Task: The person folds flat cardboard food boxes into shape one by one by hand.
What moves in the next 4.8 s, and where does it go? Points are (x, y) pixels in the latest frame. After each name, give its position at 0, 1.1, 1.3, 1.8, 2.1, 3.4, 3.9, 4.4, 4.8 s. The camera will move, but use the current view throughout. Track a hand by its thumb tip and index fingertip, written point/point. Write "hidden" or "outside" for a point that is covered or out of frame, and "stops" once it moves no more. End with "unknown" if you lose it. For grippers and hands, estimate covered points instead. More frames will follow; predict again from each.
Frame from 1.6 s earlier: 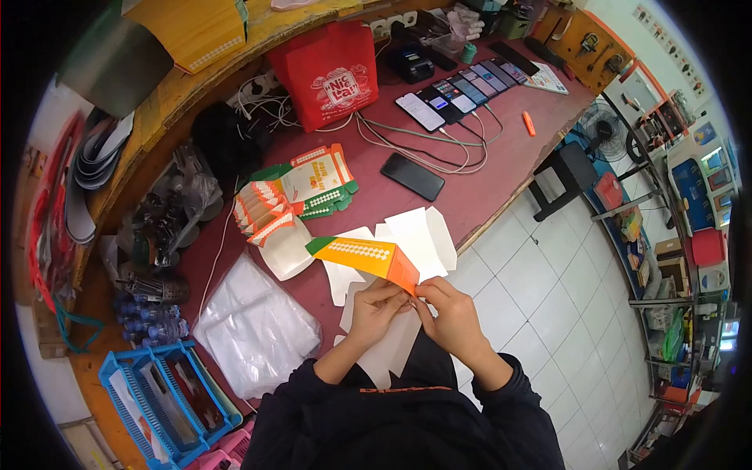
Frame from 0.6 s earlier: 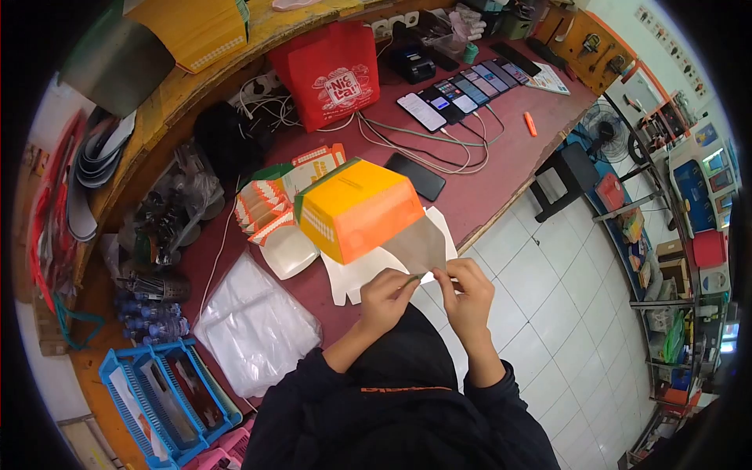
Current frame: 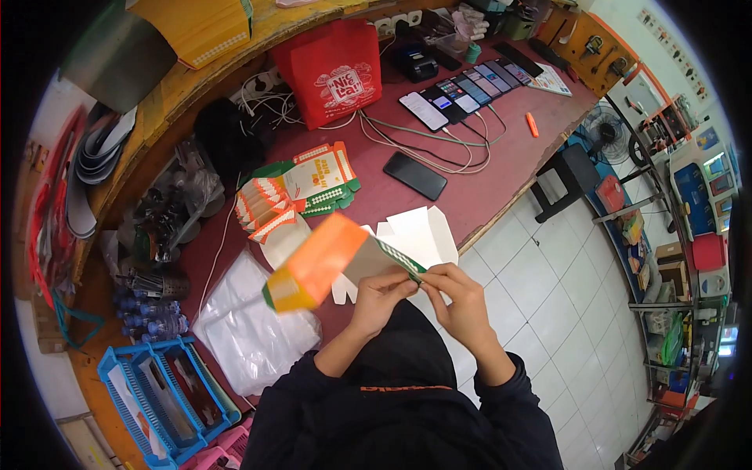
orange, yellow and green cardboard food box: (347, 261) (395, 299) (396, 304) (387, 269) (391, 242) (351, 279) (378, 294) (371, 233) (358, 250)
left hand: (414, 287)/(420, 279) (411, 279)/(411, 273) (409, 282)/(408, 271) (398, 275)/(402, 259) (337, 238)/(351, 227) (384, 280)/(387, 260) (402, 266)/(397, 255) (404, 277)/(410, 270) (402, 278)/(411, 265)
right hand: (425, 289)/(424, 279) (425, 274)/(429, 269) (422, 276)/(426, 271) (402, 295)/(395, 272) (437, 281)/(444, 261) (404, 290)/(406, 269) (422, 269)/(428, 257) (418, 271)/(425, 276) (406, 290)/(409, 276)

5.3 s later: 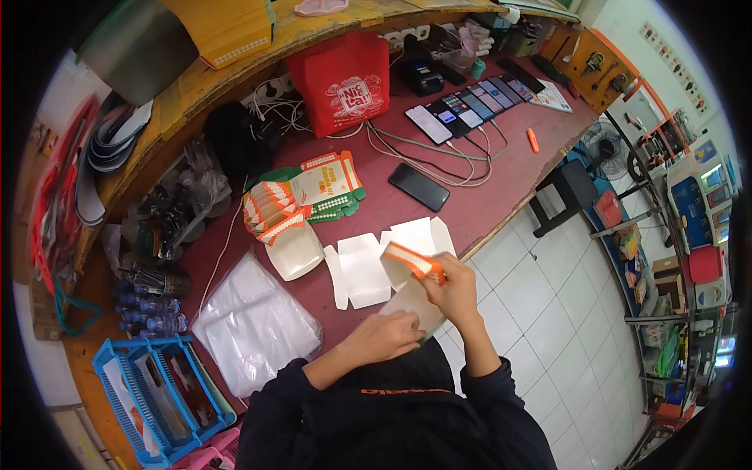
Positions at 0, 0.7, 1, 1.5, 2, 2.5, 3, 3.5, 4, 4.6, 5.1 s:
orange, yellow and green cardboard food box: (414, 291) (406, 325) (368, 306) (296, 238) (290, 242) stops
orange, yellow and green cardboard food box: (378, 261) (378, 261) (378, 261) (378, 261) (378, 261) (384, 260) (401, 261) (405, 292) (392, 253) (403, 267) (394, 263)
left hand: (414, 339)/(410, 328) (386, 321)/(403, 313) (347, 298)/(365, 308) (275, 255)/(267, 235) (273, 255)/(251, 245) (383, 296)/(385, 277) (401, 262)/(404, 254) (410, 293)/(412, 280) (404, 283)/(404, 265) (432, 293)/(424, 279) (417, 277)/(419, 272)
right hand: (423, 277)/(428, 264) (441, 272)/(434, 280) (389, 289)/(387, 267) (302, 229)/(310, 220) (317, 243)/(324, 217) (435, 268)/(442, 257) (431, 271)/(434, 263) (424, 288)/(426, 286) (406, 293)/(405, 278) (446, 268)/(436, 268) (433, 275)/(436, 274)

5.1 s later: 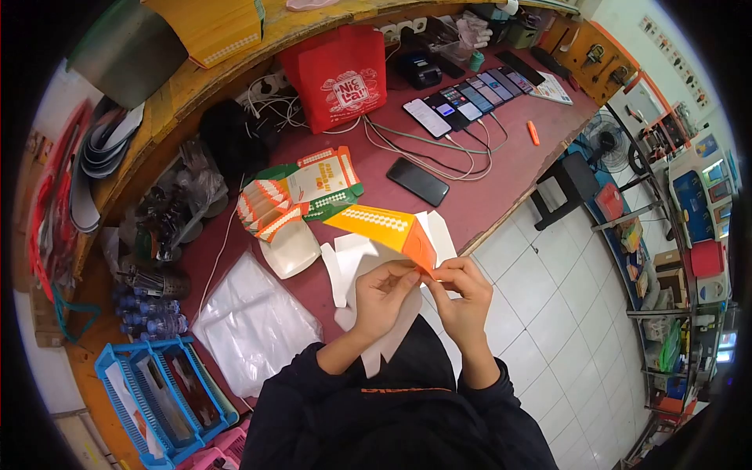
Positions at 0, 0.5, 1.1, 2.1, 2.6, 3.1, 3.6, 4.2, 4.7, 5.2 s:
orange, yellow and green cardboard food box: (390, 264) (390, 276) (395, 282) (388, 285) (390, 277) (418, 270) (410, 287) (411, 287) (412, 282) (405, 277)
left hand: (415, 277)/(418, 272) (414, 281)/(409, 263) (414, 298)/(417, 285) (406, 300)/(410, 291) (420, 298)/(422, 288) (419, 306)/(417, 301) (418, 316)/(415, 314) (419, 319)/(415, 316) (422, 324)/(416, 319) (411, 298)/(413, 298)
right hand: (431, 276)/(434, 274) (426, 287)/(423, 274) (420, 296)/(428, 288) (417, 301)/(422, 293) (428, 292)/(431, 290) (432, 298)/(426, 274) (425, 313)/(436, 300) (427, 319)/(432, 309) (429, 314)/(432, 306) (426, 298)/(427, 292)

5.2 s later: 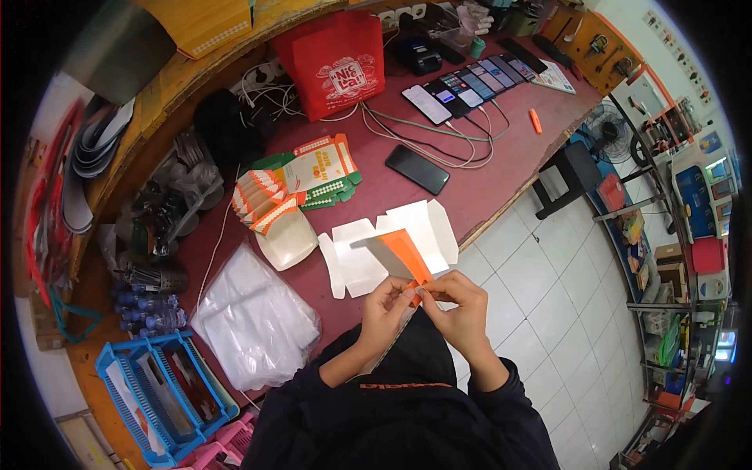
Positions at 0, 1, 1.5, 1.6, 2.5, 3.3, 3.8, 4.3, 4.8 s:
orange, yellow and green cardboard food box: (403, 270) (391, 271) (388, 268) (374, 259) (381, 215) (347, 272) (397, 293) (395, 298) (368, 276)
left hand: (409, 292)/(412, 292) (409, 293)/(413, 279) (408, 293)/(411, 279) (400, 281)/(403, 269) (420, 286)/(417, 284) (396, 280)/(406, 271) (420, 272)/(403, 248) (411, 284)/(411, 276) (401, 289)/(395, 268)
right hand: (424, 293)/(426, 286) (422, 294)/(423, 286) (411, 306)/(411, 289) (396, 320)/(402, 283) (438, 271)/(439, 274) (419, 305)/(412, 273) (432, 268)/(434, 255) (423, 278)/(426, 274) (407, 297)/(409, 283)

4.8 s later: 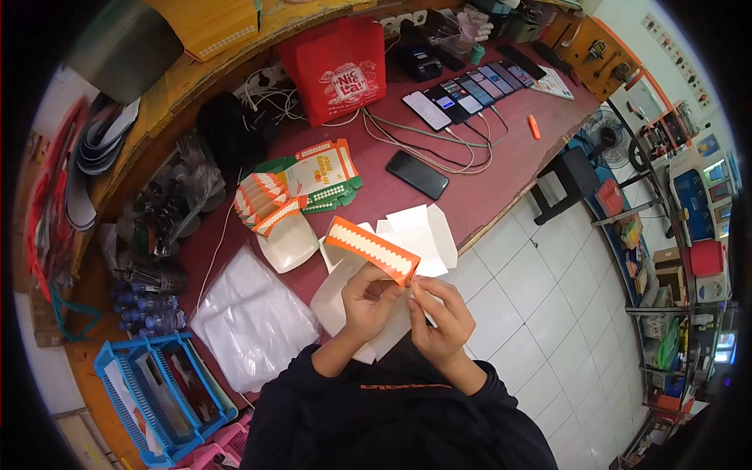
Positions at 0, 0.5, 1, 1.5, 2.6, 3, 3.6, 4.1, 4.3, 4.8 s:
orange, yellow and green cardboard food box: (370, 276) (388, 247) (358, 282) (352, 262) (357, 272) (366, 245) (359, 256) (411, 286) (397, 292) (405, 340)
left hand: (402, 289)/(397, 268) (362, 248)/(368, 240) (409, 281)/(399, 256) (407, 282)/(402, 264) (393, 268)/(388, 256) (409, 278)/(408, 270) (410, 275)/(415, 263) (414, 333)/(410, 330) (401, 349)/(398, 343) (397, 324)/(378, 313)
right hand: (408, 297)/(410, 283) (444, 272)/(450, 263) (427, 273)/(429, 270) (418, 277)/(420, 277) (418, 274)/(425, 259) (428, 266)/(431, 269) (421, 278)/(422, 276) (411, 283)/(425, 245) (401, 289)/(413, 265) (410, 323)/(422, 318)

